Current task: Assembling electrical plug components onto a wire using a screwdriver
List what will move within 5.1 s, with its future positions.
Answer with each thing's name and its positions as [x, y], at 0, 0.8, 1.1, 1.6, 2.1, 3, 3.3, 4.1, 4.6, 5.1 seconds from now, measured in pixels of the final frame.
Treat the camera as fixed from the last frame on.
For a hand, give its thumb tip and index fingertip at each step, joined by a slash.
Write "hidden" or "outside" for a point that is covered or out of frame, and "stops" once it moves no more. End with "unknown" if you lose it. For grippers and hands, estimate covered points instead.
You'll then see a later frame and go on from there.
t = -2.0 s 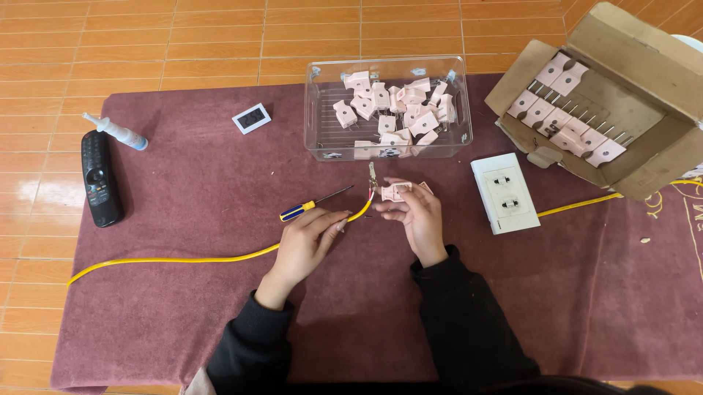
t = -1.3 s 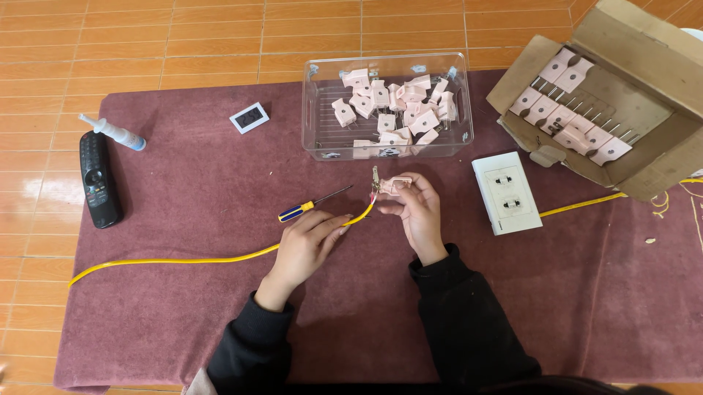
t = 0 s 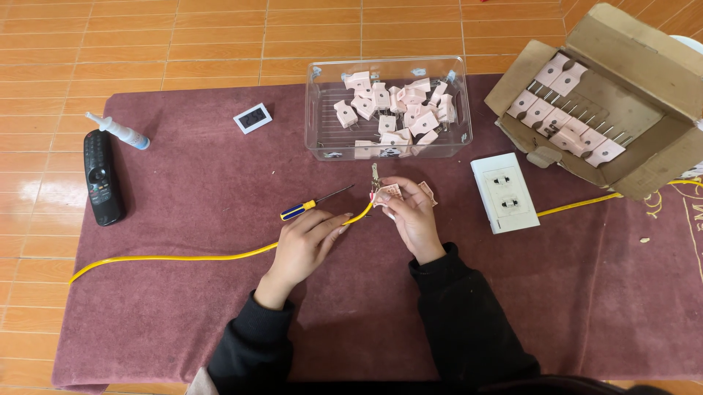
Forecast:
yellow electrical cable: [225, 258] [227, 258] [227, 260] [227, 263] [227, 261] [222, 274] [222, 278] [230, 259] [223, 274] [222, 275]
pink plug housing half: [388, 195] [392, 192] [392, 190] [382, 197] [380, 198] [349, 223] [346, 234] [392, 202] [364, 218] [362, 217]
pink plug housing half: [426, 193] [426, 193] [426, 193] [426, 193] [426, 193] [426, 193] [426, 193] [372, 214] [347, 223] [343, 219]
left hand: [342, 225]/[348, 219] [341, 227]/[353, 220] [340, 227]/[352, 222] [336, 228]/[348, 223] [337, 231]/[349, 226] [339, 225]/[341, 214] [339, 227]/[346, 223] [335, 229]/[335, 218] [348, 238]/[343, 214] [340, 225]/[338, 205]
right hand: [382, 197]/[384, 180] [385, 190]/[381, 177] [386, 188]/[383, 180] [381, 206]/[375, 182] [373, 203]/[374, 187] [353, 225]/[347, 220] [341, 239]/[340, 238] [384, 201]/[392, 204] [360, 215]/[357, 213] [357, 214]/[352, 211]

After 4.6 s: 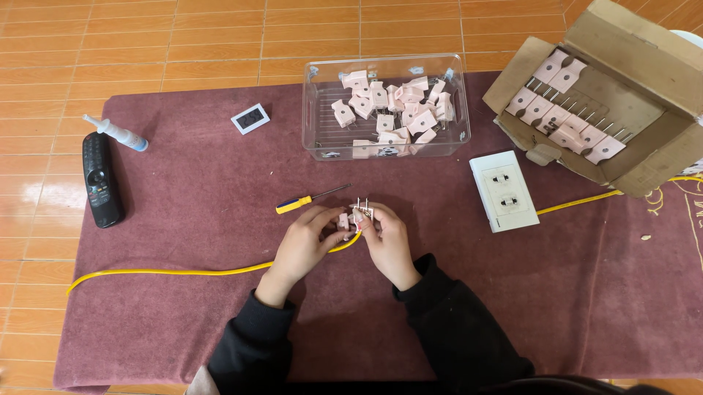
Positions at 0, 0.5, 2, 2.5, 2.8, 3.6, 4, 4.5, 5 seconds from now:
pink plug housing half: [344, 222] [340, 216] [352, 222] [354, 226] [355, 226] [354, 222] stops
left hand: [347, 237]/[342, 212] [339, 224]/[337, 204] [345, 236]/[351, 219] [353, 242]/[355, 217] stops
right hand: [358, 214]/[356, 212] [356, 212]/[350, 210] [353, 231]/[345, 217] [348, 226]/[345, 219] [349, 223]/[346, 217] [347, 226]/[348, 218] stops

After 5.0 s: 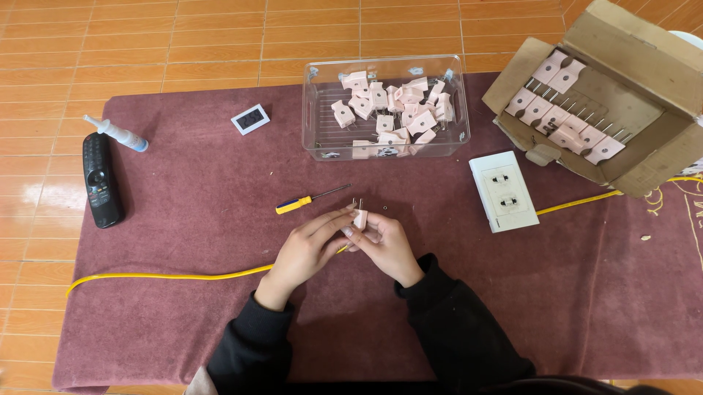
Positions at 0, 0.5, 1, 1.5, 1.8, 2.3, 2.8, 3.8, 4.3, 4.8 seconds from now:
yellow electrical cable: [220, 276] [220, 278] [221, 267] [233, 260] stops
yellow and blue screwdriver: [309, 199] [309, 199] [309, 199] [309, 201] [320, 198] [306, 212] [331, 219] [328, 213] stops
pink plug housing half: [359, 219] [356, 221] [365, 219] [405, 197] [403, 195] stops
pink plug housing half: [358, 219] [353, 221] [365, 218] [405, 195] [403, 193] stops
left hand: [351, 239]/[355, 216] [348, 241]/[350, 214] [358, 246]/[356, 217] [294, 221]/[301, 198] [314, 208]/[312, 199] [312, 211]/[309, 206] [332, 225]/[327, 215] stops
right hand: [348, 231]/[346, 218] [346, 238]/[346, 217] [353, 222]/[352, 209] [395, 198]/[401, 198] [396, 196]/[398, 196] [394, 199]/[397, 194] [393, 203]/[396, 192] [392, 200]/[397, 195] stops

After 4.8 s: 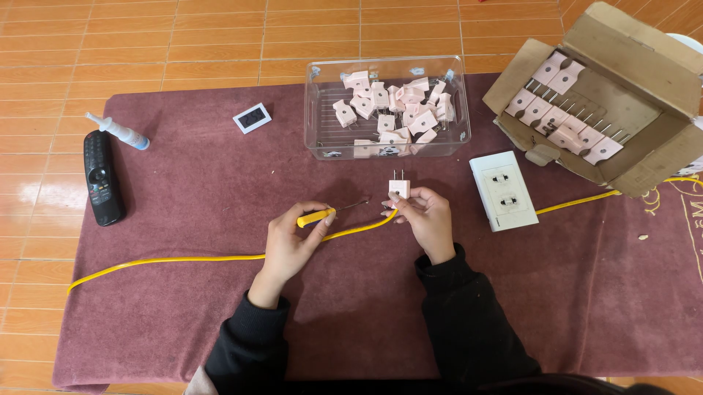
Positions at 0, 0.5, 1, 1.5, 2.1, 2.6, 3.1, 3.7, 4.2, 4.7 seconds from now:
yellow and blue screwdriver: [331, 212] [333, 215] [332, 208] [327, 215] [330, 213] [315, 202] [327, 203] [324, 204] [334, 210] [335, 211]
pink plug housing half: [399, 192] [398, 191] [403, 188] [406, 192] [383, 201] [391, 197] [389, 198] stops
pink plug housing half: [399, 191] [398, 190] [403, 187] [406, 191] [383, 200] [391, 196] [389, 197] stops
small metal screw: [366, 201] [365, 205] [368, 192] [364, 208] [375, 198] [354, 190] [354, 189] [371, 189] [381, 197] [383, 201]
left hand: [329, 220]/[326, 209] [333, 223]/[328, 211] [330, 219]/[329, 205] [326, 217]/[328, 213] [320, 217]/[324, 208] [308, 200]/[308, 198] [323, 212]/[321, 202] [314, 211]/[317, 203] [320, 214]/[324, 204] [327, 212]/[332, 206]
right hand: [393, 196]/[397, 194] [392, 196]/[396, 193] [396, 191]/[400, 190] [399, 195]/[403, 196] [377, 210]/[378, 201] [385, 203]/[386, 198] stops

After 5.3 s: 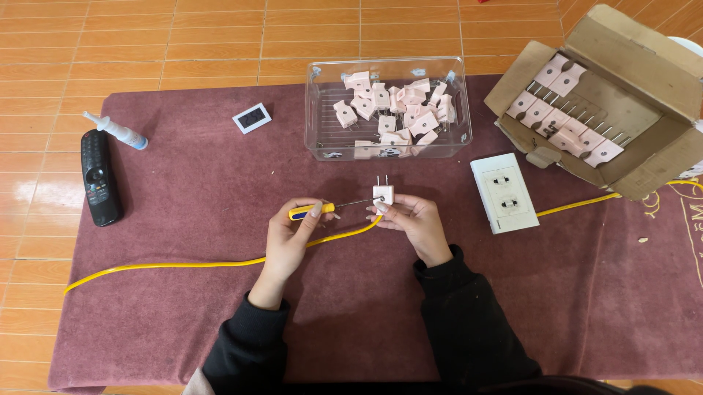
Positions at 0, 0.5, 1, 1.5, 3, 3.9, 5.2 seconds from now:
yellow and blue screwdriver: [331, 207] [323, 202] [343, 212] [337, 208] [327, 200] [342, 225] [335, 216]
pink plug housing half: [382, 197] [397, 189] [410, 186] [387, 197] [395, 188] [383, 195] [386, 194]
pink plug housing half: [382, 196] [397, 188] [410, 185] [387, 196] [395, 187] [383, 195] [381, 195]
small metal screw: [377, 197] [368, 190] hidden hidden [369, 180] [379, 200] hidden
left hand: [318, 207]/[325, 202] [309, 202]/[315, 197] [340, 219]/[342, 209] [327, 211]/[331, 203] [317, 208]/[318, 196] [336, 229]/[338, 225] [324, 212]/[328, 189]
right hand: [380, 207]/[380, 196] [396, 195]/[393, 189] [407, 191]/[406, 189] [387, 202]/[380, 197] [390, 199]/[392, 189] [378, 205]/[382, 196] [379, 203]/[389, 195]

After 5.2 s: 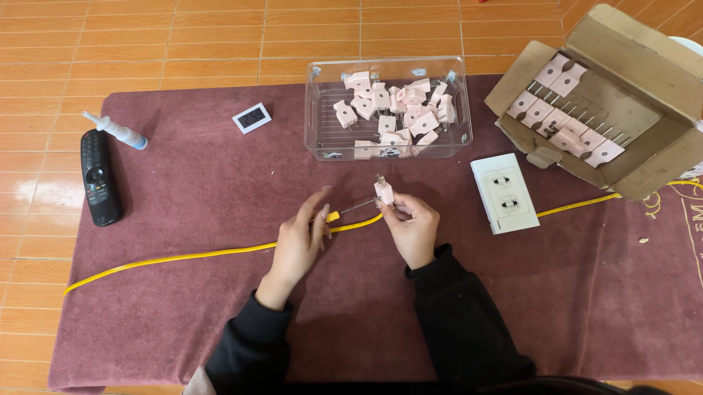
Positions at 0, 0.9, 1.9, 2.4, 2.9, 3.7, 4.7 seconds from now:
yellow electrical cable: [225, 252] [225, 253] [225, 254] [224, 254] [225, 257] [225, 259] [197, 272]
yellow and blue screwdriver: [335, 215] [336, 216] [333, 216] [332, 213] [331, 213] [310, 203] [308, 205]
pink plug housing half: [386, 193] [385, 194] [384, 195] [382, 194] [381, 194] [381, 195] [354, 237]
pink plug housing half: [381, 194] [382, 194] [379, 195] [379, 194] [377, 194] [381, 195] [353, 234]
left hand: [324, 212]/[327, 189] [329, 219]/[341, 205] [323, 212]/[332, 196] [313, 205]/[325, 193] [333, 222]/[316, 180] [309, 210]/[310, 197] [355, 244]/[353, 219]
right hand: [379, 203]/[389, 194] [380, 203]/[390, 192] [379, 207]/[386, 195] [378, 204]/[387, 195] [377, 206]/[385, 196] [374, 207]/[386, 180] [367, 221]/[373, 213]

